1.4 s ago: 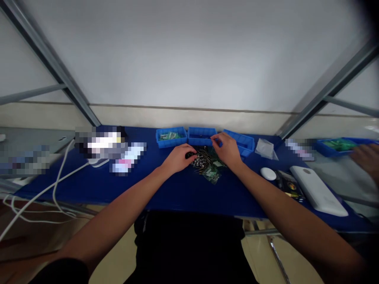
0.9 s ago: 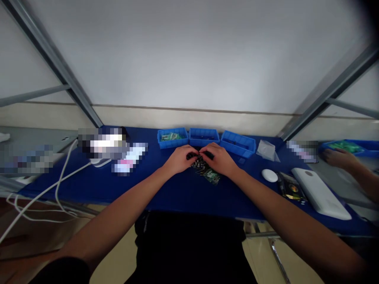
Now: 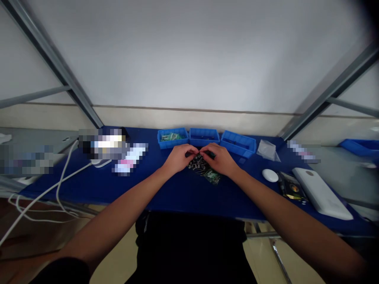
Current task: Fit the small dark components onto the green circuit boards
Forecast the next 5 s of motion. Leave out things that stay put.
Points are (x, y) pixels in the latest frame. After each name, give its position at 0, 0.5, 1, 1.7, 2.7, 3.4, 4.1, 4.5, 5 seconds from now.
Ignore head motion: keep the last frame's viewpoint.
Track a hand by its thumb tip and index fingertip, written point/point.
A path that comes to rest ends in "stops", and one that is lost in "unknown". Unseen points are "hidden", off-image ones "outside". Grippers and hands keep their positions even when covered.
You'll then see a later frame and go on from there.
left hand: (194, 155)/(199, 154) (192, 157)/(198, 156) (192, 156)/(194, 153) (201, 154)/(197, 153) (201, 153)/(197, 147) (201, 153)/(203, 153) (197, 153)/(202, 152) (199, 154)/(200, 148) (201, 153)/(203, 152)
right hand: (203, 153)/(199, 154) (203, 154)/(199, 155) (203, 154)/(200, 155) (199, 158)/(199, 153) (206, 152)/(197, 145) (202, 154)/(201, 153) (200, 153)/(203, 153) (202, 154)/(202, 149) (202, 153)/(200, 153)

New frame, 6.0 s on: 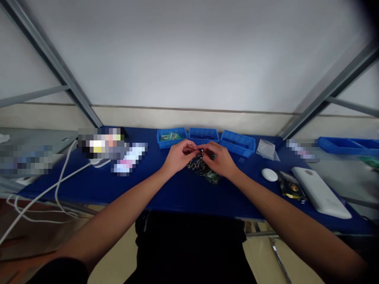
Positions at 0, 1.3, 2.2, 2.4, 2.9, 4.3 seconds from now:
left hand: (199, 152)/(197, 149) (198, 153)/(200, 150) (193, 146)/(193, 142) (193, 151)/(194, 145) (195, 155)/(195, 144) (194, 157)/(198, 157)
right hand: (204, 154)/(198, 149) (201, 153)/(200, 150) (208, 146)/(208, 146) (214, 142)/(211, 142) (215, 141)/(212, 141) (202, 158)/(199, 157)

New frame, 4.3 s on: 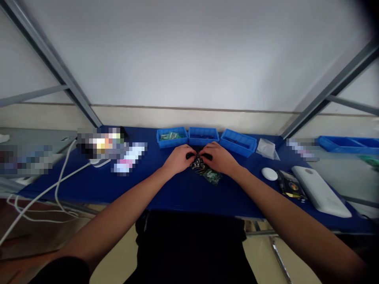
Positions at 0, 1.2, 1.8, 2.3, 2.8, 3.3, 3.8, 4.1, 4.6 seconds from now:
left hand: (194, 157)/(198, 156) (197, 148)/(200, 143) (196, 149)/(194, 148) (197, 152)/(196, 151) (198, 149)/(199, 144) (197, 151)/(197, 148) (198, 150)/(195, 148) (199, 150)/(197, 145) (198, 151)/(198, 146)
right hand: (202, 157)/(198, 156) (206, 147)/(201, 142) (201, 151)/(198, 147) (203, 151)/(201, 151) (205, 149)/(201, 146) (200, 154)/(197, 152) (203, 150)/(200, 150) (205, 151)/(198, 145) (200, 155)/(195, 152)

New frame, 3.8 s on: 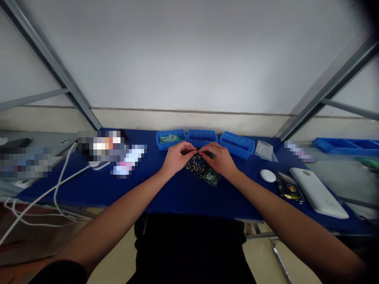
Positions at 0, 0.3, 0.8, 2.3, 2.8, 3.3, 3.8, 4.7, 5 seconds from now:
right hand: (202, 152)/(200, 152) (205, 153)/(198, 147) (200, 157)/(195, 154) (204, 152)/(199, 148) (200, 155)/(199, 152) (204, 150)/(201, 148) (203, 155)/(204, 153) (214, 152)/(212, 149) (214, 155)/(212, 152)

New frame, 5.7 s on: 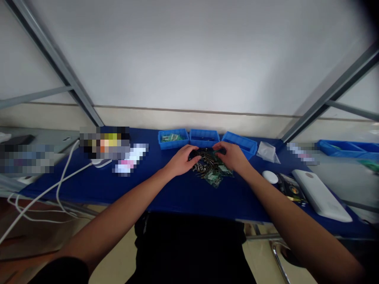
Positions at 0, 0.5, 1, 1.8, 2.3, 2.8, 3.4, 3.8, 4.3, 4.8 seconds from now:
green circuit board: (219, 151) (204, 148) (202, 148) (201, 152) (201, 150) (201, 149) (204, 147) (199, 146) (209, 144) (199, 147)
left hand: (200, 157)/(200, 149) (203, 154)/(201, 141) (201, 153)/(198, 141) (201, 153)/(200, 146) (201, 154)/(199, 146) (202, 153)/(200, 144) (204, 155)/(206, 149) (199, 150)/(199, 147) stops
right hand: (218, 153)/(213, 149) (210, 148)/(208, 146) (204, 152)/(204, 143) (204, 153)/(204, 153) (203, 154)/(205, 152) (204, 153)/(205, 150) (205, 153)/(207, 149) (205, 151)/(207, 142) (210, 147)/(213, 145) (204, 152)/(204, 147)

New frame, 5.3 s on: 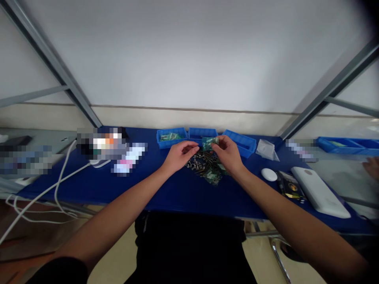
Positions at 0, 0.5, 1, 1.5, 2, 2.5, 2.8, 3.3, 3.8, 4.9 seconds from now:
green circuit board: (208, 144) (197, 143) (180, 134) (178, 136) hidden hidden hidden hidden hidden hidden
left hand: (199, 150)/(199, 145) (198, 150)/(198, 145) (179, 136)/(183, 133) (179, 139)/(181, 134) (183, 141)/(188, 137) (188, 146)/(193, 142) (190, 147)/(194, 145) (196, 151)/(201, 149) stops
right hand: (209, 144)/(213, 143) (203, 150)/(202, 146) (205, 148)/(204, 146) (194, 167)/(186, 158) (192, 166)/(185, 165) (194, 162)/(192, 164) (198, 157)/(195, 159) (202, 150)/(203, 147) (201, 153)/(199, 146) (200, 153)/(200, 149)

